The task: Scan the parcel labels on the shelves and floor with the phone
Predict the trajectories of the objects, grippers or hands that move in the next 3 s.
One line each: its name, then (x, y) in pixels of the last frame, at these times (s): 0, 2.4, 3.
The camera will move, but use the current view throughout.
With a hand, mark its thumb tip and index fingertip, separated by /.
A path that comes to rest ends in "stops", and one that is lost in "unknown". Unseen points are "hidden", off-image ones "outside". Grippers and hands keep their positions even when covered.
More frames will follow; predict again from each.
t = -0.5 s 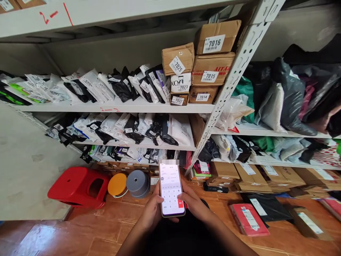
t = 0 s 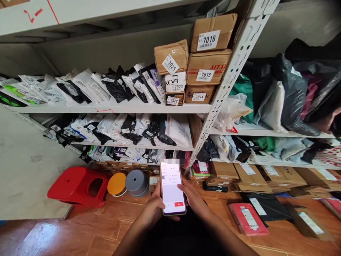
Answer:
smartphone: (172, 188) (186, 180) (185, 177)
left hand: (165, 207)/(162, 174) (176, 159)/(176, 157) (173, 158)/(174, 156)
right hand: (176, 184)/(170, 179) (185, 180)/(183, 179) (185, 174)/(183, 174)

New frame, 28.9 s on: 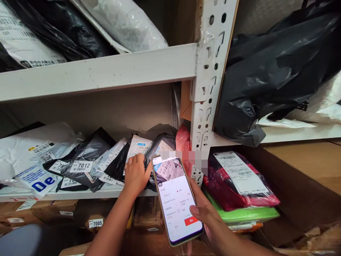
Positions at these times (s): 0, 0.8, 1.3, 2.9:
smartphone: (176, 198) (171, 199) (169, 200) (167, 208)
pink plastic parcel: (184, 147) (184, 147) (184, 147) (167, 154)
left hand: (149, 162)/(145, 162) (148, 162)/(144, 163) (148, 163)/(145, 163) (152, 158)/(150, 152)
right hand: (187, 207)/(174, 176) (174, 228)/(171, 178) (173, 229)/(171, 179) (179, 253)/(168, 188)

